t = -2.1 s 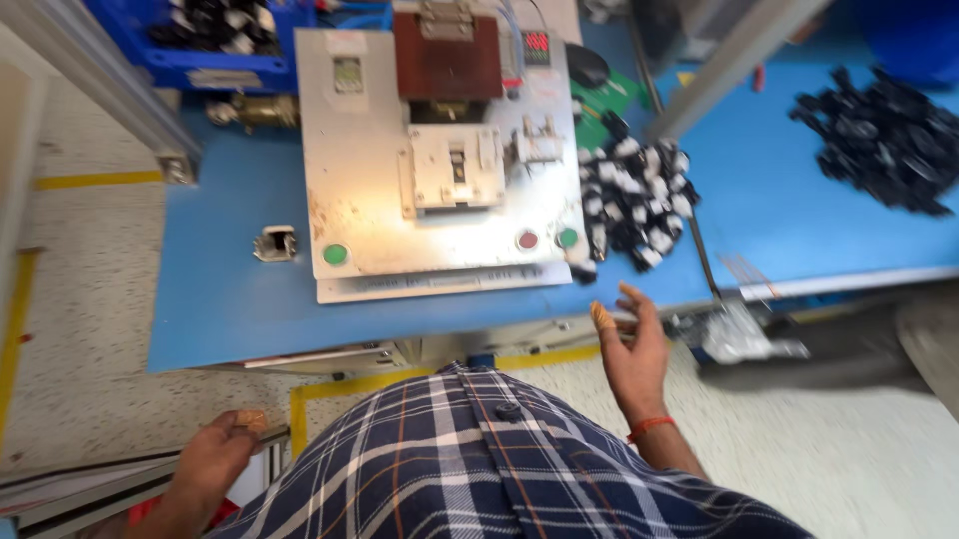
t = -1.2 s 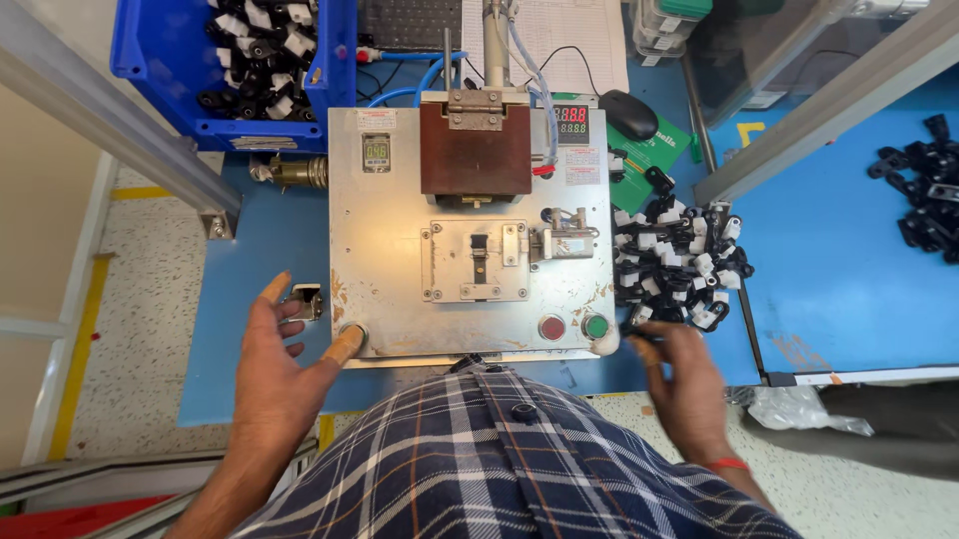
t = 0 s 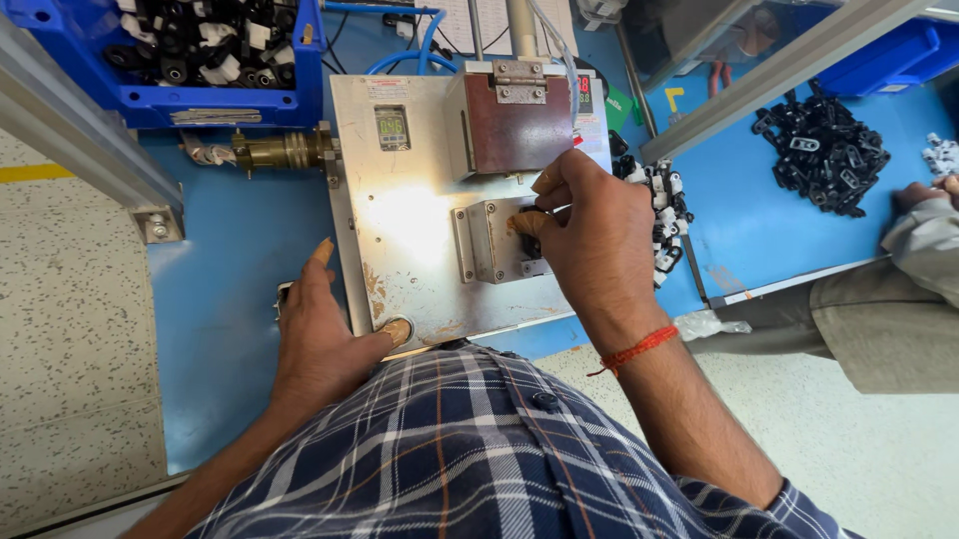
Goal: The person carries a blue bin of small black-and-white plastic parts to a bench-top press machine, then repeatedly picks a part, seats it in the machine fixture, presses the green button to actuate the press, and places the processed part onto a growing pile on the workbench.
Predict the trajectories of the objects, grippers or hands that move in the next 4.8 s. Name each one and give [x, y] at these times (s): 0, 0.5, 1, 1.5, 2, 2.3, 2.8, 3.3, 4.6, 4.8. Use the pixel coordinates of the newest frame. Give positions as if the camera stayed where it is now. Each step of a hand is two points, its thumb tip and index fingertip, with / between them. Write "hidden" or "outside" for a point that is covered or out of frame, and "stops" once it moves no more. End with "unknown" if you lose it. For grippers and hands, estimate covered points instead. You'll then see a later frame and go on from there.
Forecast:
small black-and-white plastic part: [530, 240] [529, 242] [545, 229] [565, 230] stops
small black-and-white plastic part: hidden hidden hidden hidden hidden hidden hidden [669, 250] [623, 337] [627, 340]
left hand: [398, 334]/[319, 247] [391, 314]/[296, 219] [444, 264]/[407, 187] [537, 234]/[536, 170] [527, 217]/[545, 156] [529, 216]/[546, 148] [506, 209]/[533, 142] [510, 208]/[538, 144] [536, 235]/[532, 181] [541, 229]/[545, 177]
right hand: [514, 220]/[544, 190] [520, 218]/[543, 191] [548, 239]/[583, 206] [592, 347]/[602, 274] [601, 348]/[605, 272] [606, 352]/[602, 274] [630, 297]/[648, 251] [651, 254]/[668, 249] [600, 336]/[598, 270] [609, 343]/[600, 288]

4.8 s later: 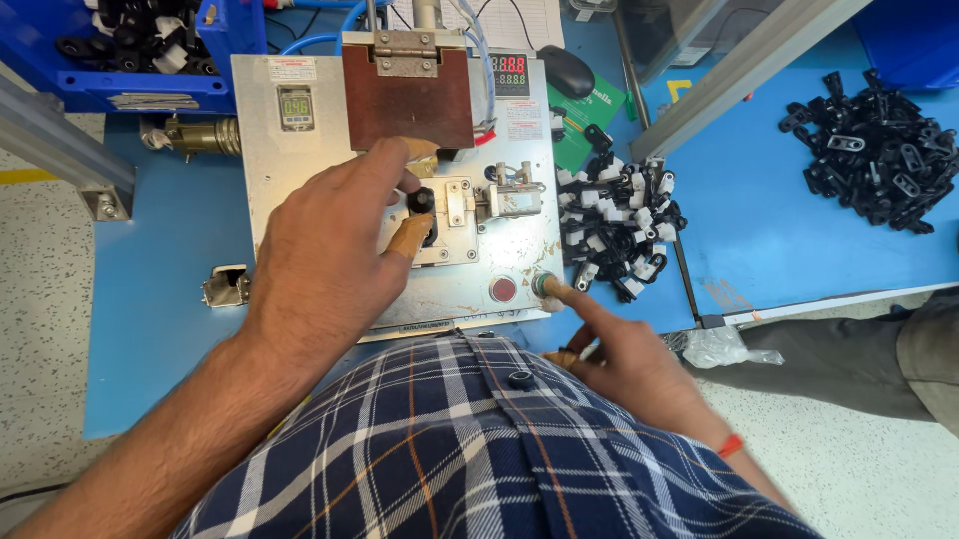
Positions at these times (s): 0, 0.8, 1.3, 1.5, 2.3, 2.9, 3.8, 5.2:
small black-and-white plastic part: [424, 214] [281, 245] [197, 263] [195, 244] hidden hidden hidden hidden
small black-and-white plastic part: [574, 355] [519, 302] [418, 226] [419, 229] [422, 216] stops
left hand: [423, 220]/[415, 161] [431, 196]/[453, 127] [212, 265]/[172, 167] [209, 226]/[196, 144] [386, 230]/[376, 164] [413, 208]/[432, 132] [418, 202]/[413, 108] [427, 237]/[407, 165]
right hand: [546, 356]/[547, 295] [521, 282]/[548, 281] [406, 204]/[431, 192] [414, 199]/[430, 187] [511, 354]/[554, 289] [524, 354]/[552, 283] [594, 253]/[607, 231] [549, 367]/[551, 280]

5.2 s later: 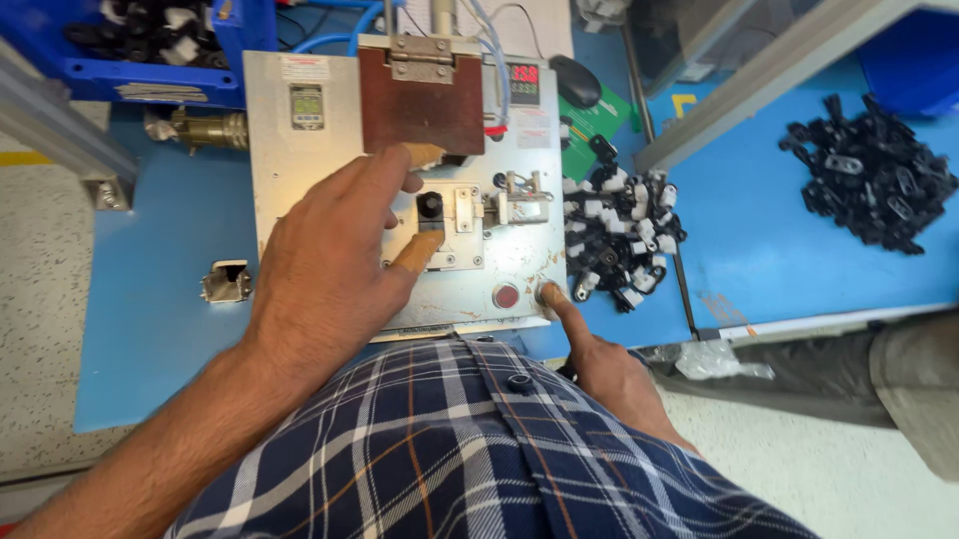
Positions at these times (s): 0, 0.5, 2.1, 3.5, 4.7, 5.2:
small black-and-white plastic part: hidden [547, 317] [432, 217] stops
small black-and-white plastic part: hidden hidden hidden [629, 281] [596, 278] [570, 361]
left hand: [435, 244]/[419, 173] [448, 216]/[447, 148] [118, 9]/outside [438, 201]/[437, 134] [465, 214]/[466, 131] [433, 231]/[421, 160]
right hand: [548, 376]/[553, 289] [586, 315]/[569, 296] [505, 317]/[546, 276] [598, 276]/[605, 264] [580, 295]/[597, 268] [544, 373]/[557, 287]

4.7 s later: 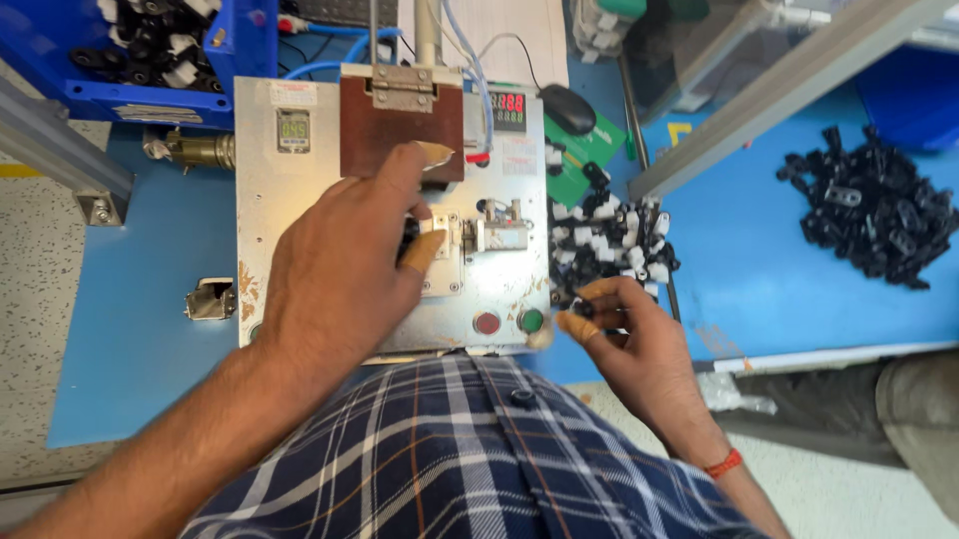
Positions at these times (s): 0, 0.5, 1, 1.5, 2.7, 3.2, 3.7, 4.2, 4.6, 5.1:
small black-and-white plastic part: [581, 308] [553, 393] [522, 353] [499, 327] [410, 250] stops
left hand: [438, 243]/[438, 161] [402, 259]/[389, 189] [420, 244]/[416, 169] [423, 219]/[436, 162] unknown
right hand: [564, 325]/[582, 297] [526, 405]/[542, 315] [542, 349]/[528, 325] [490, 309]/[515, 295] [486, 355]/[531, 310] [490, 404]/[545, 328] [499, 402]/[542, 326] [552, 350]/[579, 308] [600, 317]/[634, 296] [607, 279]/[637, 275]

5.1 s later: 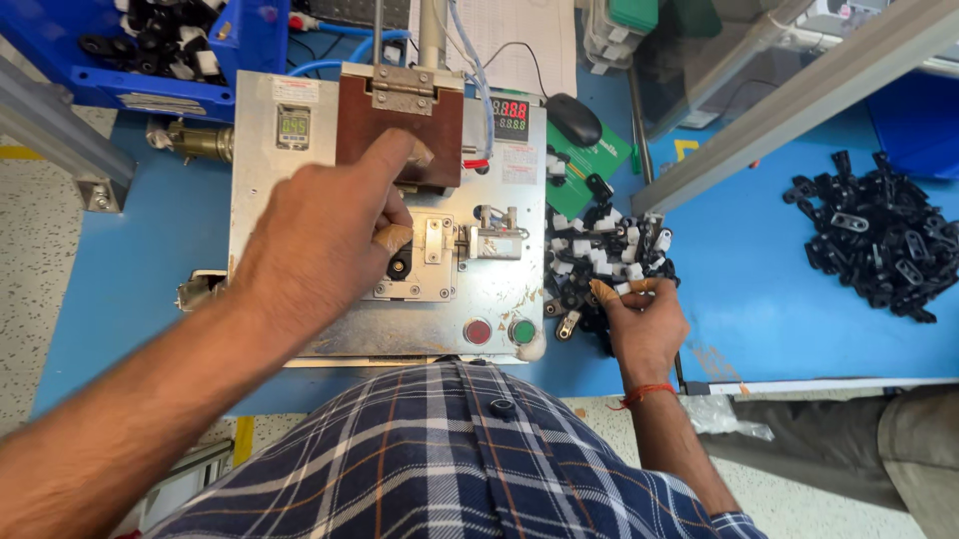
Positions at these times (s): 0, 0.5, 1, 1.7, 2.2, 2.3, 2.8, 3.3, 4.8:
small black-and-white plastic part: [399, 259] [399, 259] [399, 259] [404, 247] [381, 218] [302, 120] [201, 256] hidden hidden
small black-and-white plastic part: [632, 289] [637, 286] [544, 393] [509, 374] [458, 302] [433, 279] [408, 260] stops
left hand: [400, 229]/[413, 166] [407, 240]/[410, 182] [388, 278]/[387, 223] [415, 250]/[412, 193] [352, 193]/[343, 150] [239, 138]/[200, 89] [184, 226]/[162, 168] [208, 100]/[149, 29] [401, 241]/[405, 179]
right hand: [604, 295]/[634, 292] [660, 283]/[660, 277] [512, 386]/[522, 324] [515, 361]/[522, 348] [459, 285]/[483, 277] [433, 264]/[452, 251] [397, 241]/[417, 229] [482, 354]/[531, 321] [558, 303]/[590, 295]

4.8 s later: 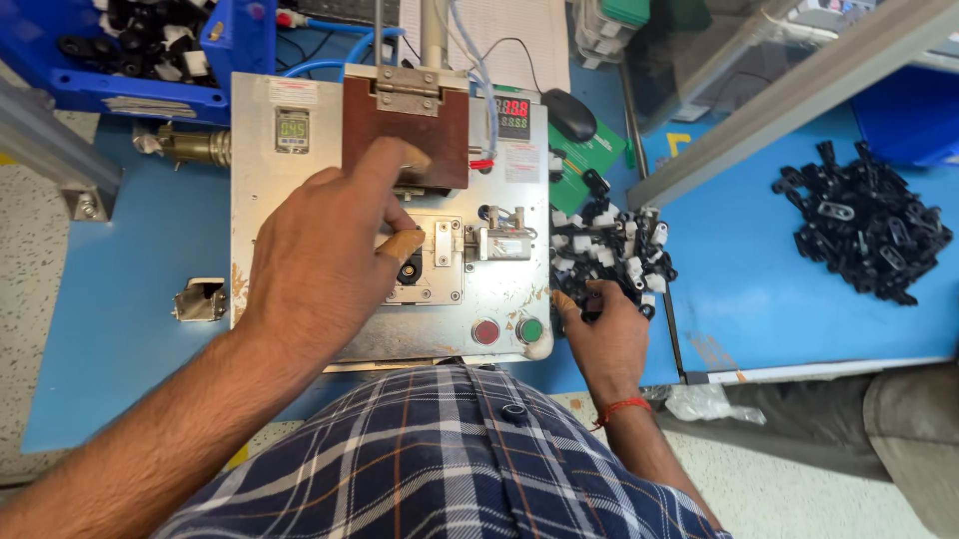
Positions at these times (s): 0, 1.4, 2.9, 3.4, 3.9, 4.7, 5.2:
small black-and-white plastic part: [409, 265] hidden hidden [223, 309] hidden hidden hidden
small black-and-white plastic part: [589, 304] [549, 408] [463, 282] [435, 262] [430, 253] stops
left hand: [407, 244]/[409, 182] [404, 260]/[425, 204] unknown
right hand: [559, 299]/[589, 290] [524, 414]/[536, 329] [443, 269]/[467, 258] [405, 239]/[427, 231] [466, 297]/[496, 275] [466, 385]/[500, 324] [434, 257]/[463, 221]

